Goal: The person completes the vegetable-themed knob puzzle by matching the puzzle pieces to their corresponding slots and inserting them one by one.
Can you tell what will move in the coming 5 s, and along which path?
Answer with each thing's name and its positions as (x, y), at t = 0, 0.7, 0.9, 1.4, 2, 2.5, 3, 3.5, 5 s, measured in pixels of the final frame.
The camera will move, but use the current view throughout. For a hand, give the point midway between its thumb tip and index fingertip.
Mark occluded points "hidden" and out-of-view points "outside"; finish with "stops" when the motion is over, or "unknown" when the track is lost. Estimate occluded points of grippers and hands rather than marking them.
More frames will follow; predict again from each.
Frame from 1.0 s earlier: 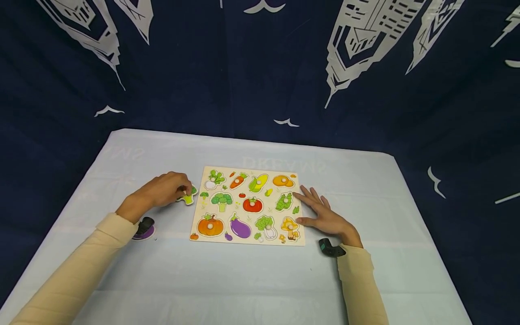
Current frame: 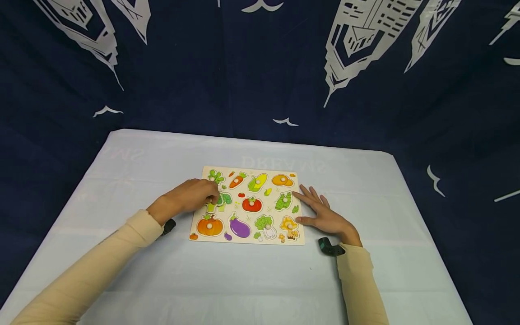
purple eggplant puzzle piece: (141, 232) (141, 232) (141, 232) (141, 232) (141, 232) (141, 232) (141, 232) (141, 232) (162, 220)
left hand: (218, 203) (228, 203) (229, 203) (229, 203) (221, 198) (193, 201) (161, 213) (145, 231) (167, 222)

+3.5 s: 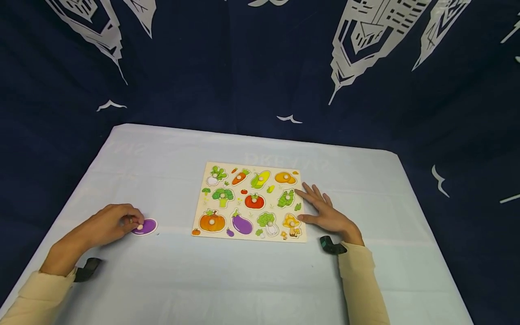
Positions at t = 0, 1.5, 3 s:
purple eggplant puzzle piece: (144, 227) (165, 215) hidden
left hand: (148, 226) (170, 217) unknown

